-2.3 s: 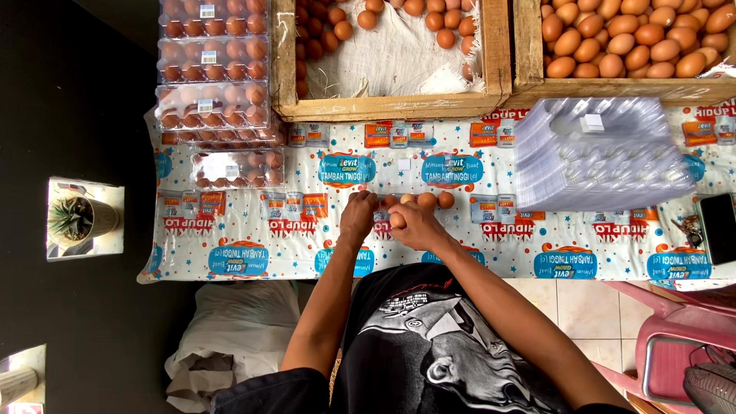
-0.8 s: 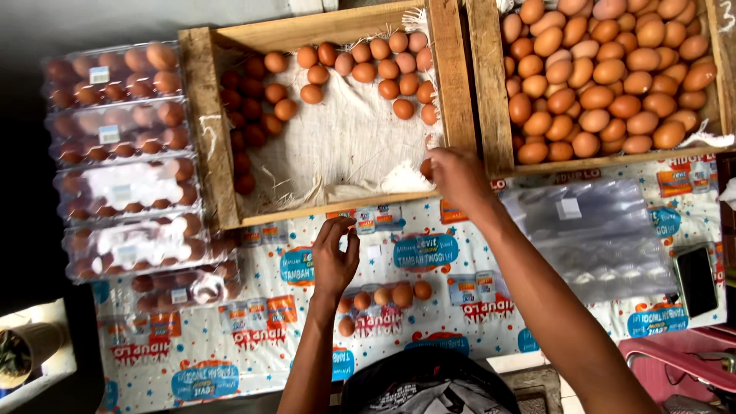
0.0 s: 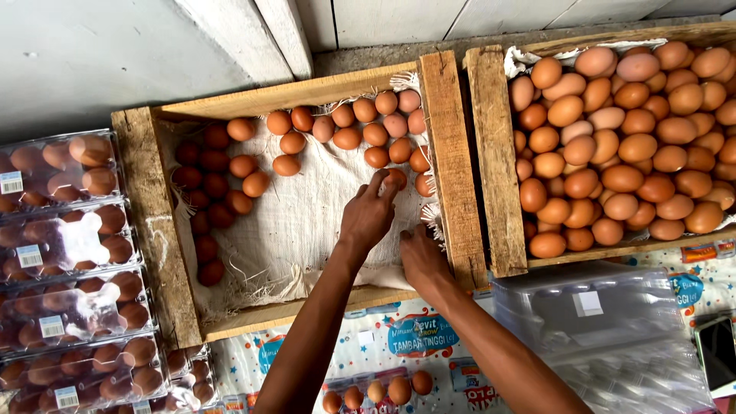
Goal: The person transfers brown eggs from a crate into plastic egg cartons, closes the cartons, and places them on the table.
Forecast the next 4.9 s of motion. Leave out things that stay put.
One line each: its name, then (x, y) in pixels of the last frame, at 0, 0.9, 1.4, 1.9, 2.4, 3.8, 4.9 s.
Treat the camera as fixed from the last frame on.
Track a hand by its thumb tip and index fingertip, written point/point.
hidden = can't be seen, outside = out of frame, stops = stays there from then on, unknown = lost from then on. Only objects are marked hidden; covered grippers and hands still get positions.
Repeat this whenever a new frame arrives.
brown egg: (394, 181) (376, 214) (353, 371) outside hidden hidden hidden
brown egg: hidden (398, 254) (407, 372) outside outside (380, 408) (380, 408)
left hand: (389, 205)/(396, 184) (388, 232)/(387, 212) (364, 406)/(361, 382) outside outside/(359, 405) outside (318, 242)/(312, 230)
right hand: (415, 256)/(410, 244) (400, 277)/(395, 266) (403, 399)/(397, 370) outside outside outside/(378, 404) (376, 167)/(362, 152)

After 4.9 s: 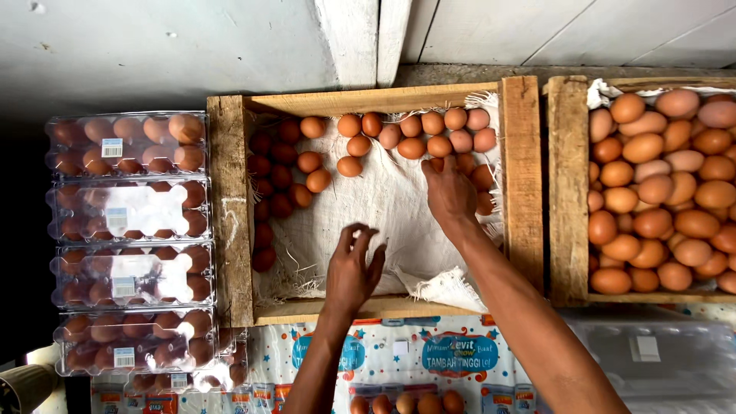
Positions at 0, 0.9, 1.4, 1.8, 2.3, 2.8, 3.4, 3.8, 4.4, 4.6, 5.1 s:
clear plastic egg carton: (405, 405) (405, 405) (405, 405) (405, 405) (405, 405) (405, 405) (402, 403) outside outside (401, 410) (398, 404)
brown egg: (350, 167) (371, 235) outside outside hidden hidden outside stops
brown egg: (436, 167) (447, 286) outside outside outside outside outside stops
left hand: (380, 246)/(377, 233) (382, 245)/(368, 223) outside outside outside outside (389, 407)/(366, 384) outside/(339, 405) outside outside outside/(412, 413)
right hand: (436, 180)/(424, 164) (436, 294)/(432, 273) outside outside outside outside outside/(464, 376) outside/(466, 393) outside outside outside

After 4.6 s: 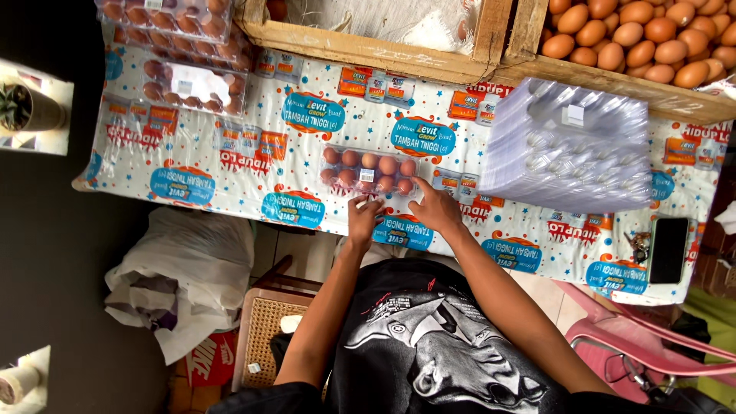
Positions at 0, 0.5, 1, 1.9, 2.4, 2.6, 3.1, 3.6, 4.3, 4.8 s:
clear plastic egg carton: (368, 173) (366, 174) (367, 171) (367, 157) (367, 157) (368, 157) (368, 160) (370, 160) (367, 158) (271, 132)
left hand: (382, 201)/(365, 197) (392, 193)/(375, 193) (378, 191)/(369, 190) (358, 170)/(348, 171) (355, 169)/(340, 166) (334, 166)/(326, 167) (335, 172)/(321, 165) (322, 152)/(318, 143) (328, 154)/(322, 151) (217, 130)/(209, 120)
right hand: (410, 204)/(414, 178) (412, 215)/(413, 185) (401, 225)/(394, 192) (375, 199)/(374, 178) (361, 197)/(366, 173) (352, 200)/(354, 172) (346, 197)/(346, 172) (337, 201)/(333, 170) (387, 160)/(408, 141) (291, 141)/(308, 112)

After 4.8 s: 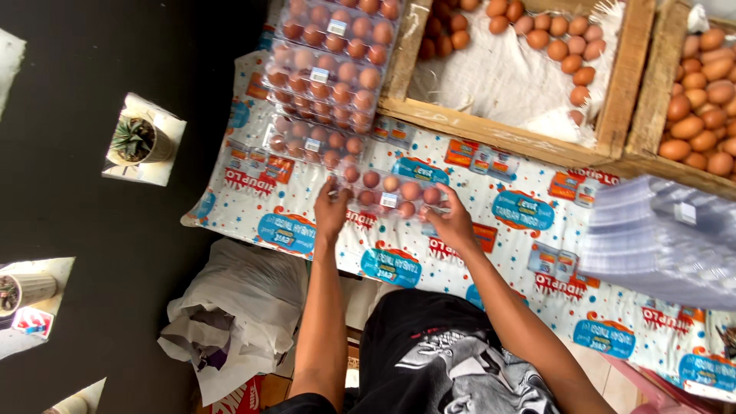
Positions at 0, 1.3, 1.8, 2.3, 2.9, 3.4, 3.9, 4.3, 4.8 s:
clear plastic egg carton: (390, 195) (311, 132) stops
clear plastic egg carton: (679, 239) (679, 239) (679, 239) (667, 238) (664, 235) (658, 236) (674, 236) (663, 227) (487, 218)
left hand: (347, 191)/(335, 178) (272, 131)/(235, 131) (476, 236)/(469, 245) (677, 283)/(671, 242) (708, 279)/(676, 243) (662, 253)/(656, 249) (715, 238)/(691, 202) (655, 236)/(659, 198) (465, 232)/(459, 206)
right hand: (422, 210)/(437, 184) (354, 148)/(373, 136) (525, 250)/(521, 242) (705, 294)/(726, 285) (721, 279)/(715, 277) (733, 268)/(723, 268) outside outside (570, 243)/(577, 219)

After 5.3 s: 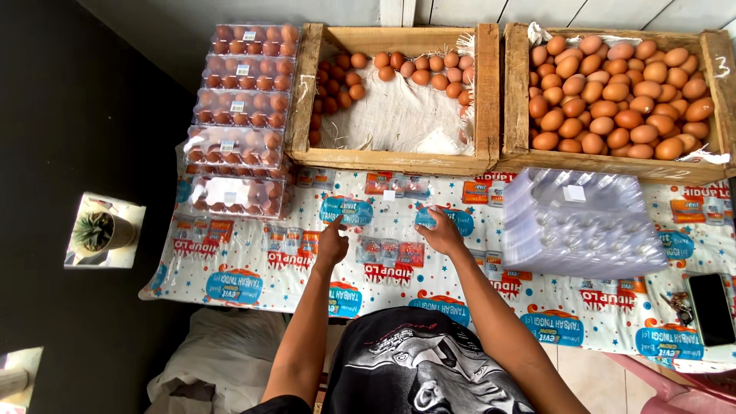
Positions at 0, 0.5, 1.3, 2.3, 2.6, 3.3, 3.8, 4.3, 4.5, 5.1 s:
brown egg: (386, 74) (386, 74) (386, 73) (396, 110) (416, 153) (429, 226) stops
brown egg: (357, 92) (357, 92) (357, 92) hidden hidden (391, 239) (407, 224) stops
left hand: (345, 238)/(342, 216) (348, 232)/(343, 209) (358, 116)/(361, 108) (372, 110)/(376, 91) (379, 168)/(386, 149) (398, 245)/(395, 230) (404, 234)/(411, 224) (407, 233)/(412, 223) (409, 235)/(409, 216) (376, 182)/(375, 188)
right hand: (415, 226)/(428, 209) (421, 220)/(427, 207) (387, 80)/(377, 69) (393, 105)/(396, 90) (412, 143)/(416, 129) (428, 231)/(424, 213) (428, 241)/(432, 214) (433, 249)/(439, 225) (431, 240)/(435, 217) (408, 151)/(409, 148)

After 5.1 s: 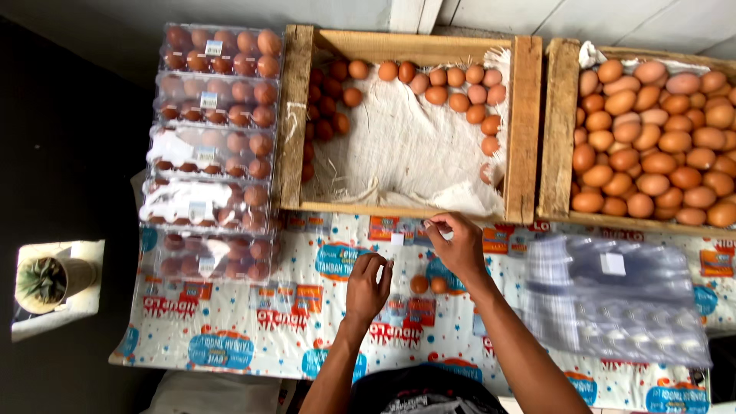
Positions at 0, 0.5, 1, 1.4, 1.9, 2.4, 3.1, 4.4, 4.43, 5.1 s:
brown egg: (388, 71) (388, 71) (379, 67) (390, 120) (415, 218) (434, 310) (412, 300) (398, 279) stops
brown egg: (340, 123) (340, 123) (337, 117) (340, 122) (383, 220) (377, 284) stops
left hand: (389, 262)/(387, 270) (360, 158)/(362, 148) (340, 133)/(346, 114) (346, 135)/(348, 126) (392, 232)/(382, 209) (378, 299)/(381, 277) (378, 303)/(382, 275) (346, 175)/(338, 163) (343, 174)/(335, 162) (320, 156)/(316, 155)
right hand: (428, 225)/(430, 224) (397, 84)/(379, 70) (383, 71)/(377, 64) (391, 131)/(387, 107) (411, 231)/(413, 205) (430, 324)/(434, 297) (410, 314)/(409, 293) (396, 218)/(396, 206) (394, 209)/(393, 197) (352, 108)/(349, 94)

